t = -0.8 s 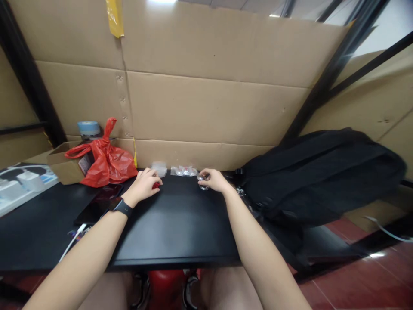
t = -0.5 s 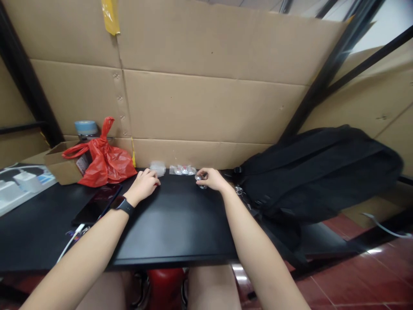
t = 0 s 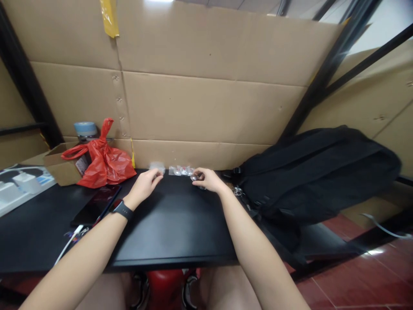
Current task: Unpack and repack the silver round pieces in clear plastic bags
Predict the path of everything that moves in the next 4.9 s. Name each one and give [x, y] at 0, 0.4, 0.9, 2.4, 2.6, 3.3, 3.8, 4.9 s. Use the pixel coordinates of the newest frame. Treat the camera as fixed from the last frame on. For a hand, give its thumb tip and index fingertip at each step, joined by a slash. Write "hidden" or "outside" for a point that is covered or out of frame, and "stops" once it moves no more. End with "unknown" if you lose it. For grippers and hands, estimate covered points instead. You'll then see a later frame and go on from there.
silver round piece: [197, 177] [185, 179] [177, 180] [174, 182] [175, 182] [173, 182] [172, 183] [171, 179]
left hand: [162, 177]/[162, 178] [166, 180]/[168, 180] [169, 180]/[169, 179] [173, 183]/[172, 182] [173, 183]/[172, 182] [173, 183]/[169, 181] [171, 184]/[169, 181] [171, 181]/[169, 176]
right hand: [193, 184]/[193, 175] [183, 188]/[182, 177] [175, 188]/[175, 175] [174, 193]/[172, 176] [174, 193]/[172, 177] [171, 194]/[170, 177] [170, 194]/[169, 178] [172, 183]/[170, 179]

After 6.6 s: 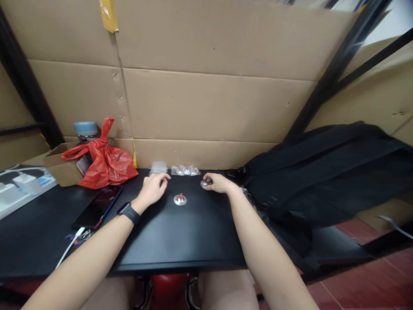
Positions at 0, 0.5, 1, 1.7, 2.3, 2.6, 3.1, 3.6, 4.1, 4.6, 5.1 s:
silver round piece: [206, 183] [203, 179] [201, 179] [179, 181] [171, 182] [170, 181] [171, 181] [170, 182] [170, 180] [172, 179] [169, 190]
small red plastic piece: hidden hidden [152, 193] [167, 186] [169, 183] [166, 179] [169, 181] [166, 182] [167, 180] [171, 178] [170, 187]
left hand: [166, 183]/[170, 180] [153, 185]/[156, 186] [151, 195]/[147, 197] [163, 187]/[169, 187] [170, 182]/[170, 184] [171, 180]/[172, 181] [171, 181]/[172, 182] [169, 181]/[170, 182] [170, 180]/[171, 181] [168, 175]/[171, 177] [171, 188]/[172, 188]
right hand: [207, 189]/[204, 182] [203, 184]/[201, 177] [199, 185]/[198, 177] [179, 189]/[177, 176] [172, 192]/[172, 178] [170, 190]/[174, 177] [170, 189]/[175, 180] [169, 189]/[171, 178] [170, 189]/[173, 177] [174, 180]/[176, 185] [177, 193]/[178, 192]

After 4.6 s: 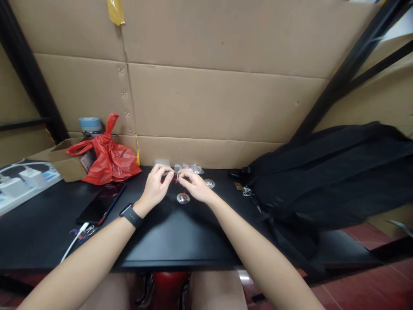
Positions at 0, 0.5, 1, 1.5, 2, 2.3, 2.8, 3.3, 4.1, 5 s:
silver round piece: [183, 198] [182, 198] [181, 187] [179, 185] [187, 178] [190, 178] [195, 173] [199, 174] [199, 190] [190, 188]
silver round piece: [176, 177] [173, 188] [177, 185] [177, 184] [186, 178] [188, 178] [193, 173] [197, 174] [198, 190] [188, 188]
small red plastic piece: [185, 195] [184, 190] [183, 185] [181, 185] [189, 180] [193, 178] [198, 173] [199, 180] [201, 190] hidden
small red plastic piece: [175, 177] [173, 186] [175, 184] [175, 183] [181, 181] [184, 180] [187, 175] [192, 175] hidden hidden
small clear plastic bag: hidden hidden hidden hidden [162, 165] [162, 165] [166, 164] [181, 189] stops
left hand: [172, 174]/[175, 175] [175, 186]/[175, 187] [175, 186]/[175, 188] [178, 184]/[176, 186] [166, 180]/[166, 180] [166, 181]/[168, 179] [167, 175]/[171, 168] [185, 200]/[186, 202] [183, 206]/[190, 199] [183, 209]/[191, 202]
right hand: [178, 179]/[179, 184] [181, 191]/[181, 190] [181, 187]/[181, 188] [179, 184]/[177, 176] [184, 187]/[182, 175] [186, 185]/[184, 174] [190, 180]/[188, 169] [195, 180]/[191, 169] [199, 205]/[194, 193] [190, 193]/[185, 185]

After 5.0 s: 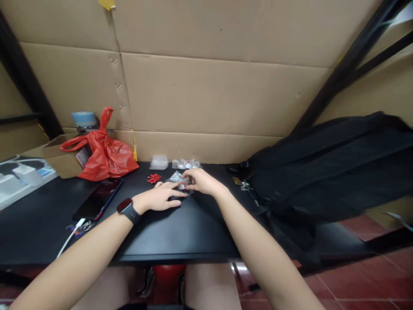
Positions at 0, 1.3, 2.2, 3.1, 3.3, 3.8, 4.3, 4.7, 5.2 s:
silver round piece: [187, 183] [182, 180] [178, 180] [211, 169] [210, 168] [207, 166] stops
silver round piece: [185, 183] [180, 180] [176, 180] [210, 169] [208, 168] stops
silver round piece: hidden hidden hidden [207, 178] [207, 178] [207, 176] [206, 171] [185, 170] [173, 171]
small red plastic piece: hidden hidden hidden hidden hidden hidden [155, 174] [167, 173] [169, 171]
small clear plastic bag: [179, 182] [178, 179] [176, 180] [210, 169] [209, 168] stops
left hand: [180, 204]/[188, 197] [170, 183]/[170, 184] [170, 182]/[172, 172] [160, 174]/[163, 169] [150, 172]/[155, 170] [155, 179]/[157, 180] [156, 173]/[155, 176] [168, 175]/[168, 174] [171, 173]/[172, 176]
right hand: [187, 188]/[183, 180] [186, 181]/[185, 183] [182, 182]/[179, 175] [218, 169]/[217, 165] [210, 169]/[212, 169] [204, 182]/[203, 175] [201, 174]/[201, 167] [182, 178]/[181, 167] [171, 181]/[172, 168]

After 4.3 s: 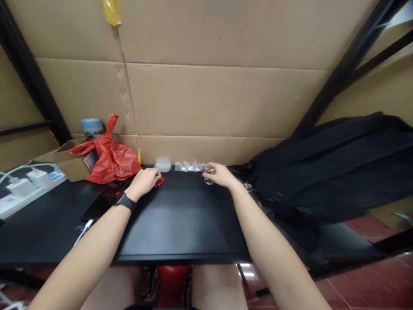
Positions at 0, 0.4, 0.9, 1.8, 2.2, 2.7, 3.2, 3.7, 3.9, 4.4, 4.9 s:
silver round piece: [208, 173] [188, 173] [176, 174] [178, 174] [177, 182] [186, 192] stops
silver round piece: hidden hidden [210, 180] [210, 180] [210, 180] [209, 179] [209, 178] [202, 173] [192, 172] [177, 174] [175, 174]
small red plastic piece: [159, 177] [171, 176] [172, 174] [176, 174] [177, 182] [187, 191] stops
small red plastic piece: hidden hidden hidden hidden hidden hidden [162, 184] [167, 178] [171, 176] stops
left hand: [159, 176]/[159, 179] [171, 177]/[171, 176] [175, 176]/[176, 178] [174, 175]/[174, 175] [174, 178]/[176, 173] [156, 181]/[157, 179] [162, 186]/[162, 185] [165, 178]/[164, 181] [169, 176]/[168, 177] [173, 175]/[174, 177] [173, 174]/[176, 177]
right hand: [204, 176]/[203, 170] [185, 180]/[184, 170] [174, 183]/[176, 170] [179, 172]/[177, 177] [179, 177]/[180, 181] [189, 183]/[191, 187] [208, 184]/[207, 178] [199, 179]/[196, 174] [190, 178]/[186, 171] [178, 183]/[175, 170] [175, 184]/[174, 169]

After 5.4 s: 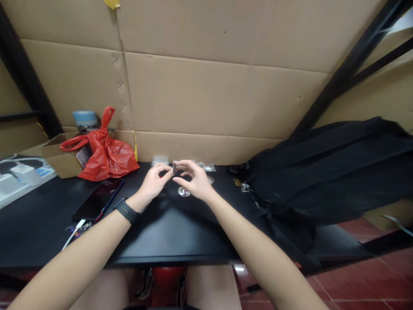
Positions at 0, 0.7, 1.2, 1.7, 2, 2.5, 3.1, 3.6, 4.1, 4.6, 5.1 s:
silver round piece: [184, 191] [184, 191] [184, 191] [183, 191] [182, 190] [177, 179] [193, 168] [204, 163] [200, 168] [198, 182] [194, 187]
silver round piece: [175, 171] [178, 173] [177, 180] [174, 183] [172, 182] [176, 178] [192, 168] [203, 163] [199, 168] [197, 182] [193, 187]
small red plastic piece: [185, 190] [185, 190] [185, 190] [185, 189] [184, 186] [189, 178] [196, 168] [199, 168] [202, 168] [201, 182] [198, 186]
small red plastic piece: [173, 171] [176, 174] [179, 178] [173, 180] [170, 180] [173, 179] [187, 170] [191, 170] [194, 169] hidden hidden
small clear plastic bag: hidden hidden hidden [160, 161] [160, 161] [160, 161] [160, 161] [184, 182] [191, 192] [184, 181] [183, 183]
left hand: [174, 171]/[175, 172] [175, 173]/[175, 173] [179, 180]/[179, 177] [173, 180]/[173, 181] [170, 178]/[170, 179] [174, 179]/[175, 180] [157, 171]/[160, 167] [178, 182]/[182, 179] [183, 194]/[198, 197] [187, 205]/[194, 195] [186, 208]/[193, 198]
right hand: [174, 180]/[176, 165] [180, 167]/[178, 176] [180, 175]/[180, 181] [184, 195]/[182, 190] [183, 187]/[182, 188] [176, 175]/[177, 172] [185, 174]/[185, 166] [194, 167]/[195, 160] [192, 175]/[191, 167] [198, 194]/[191, 181] [195, 200]/[191, 186]

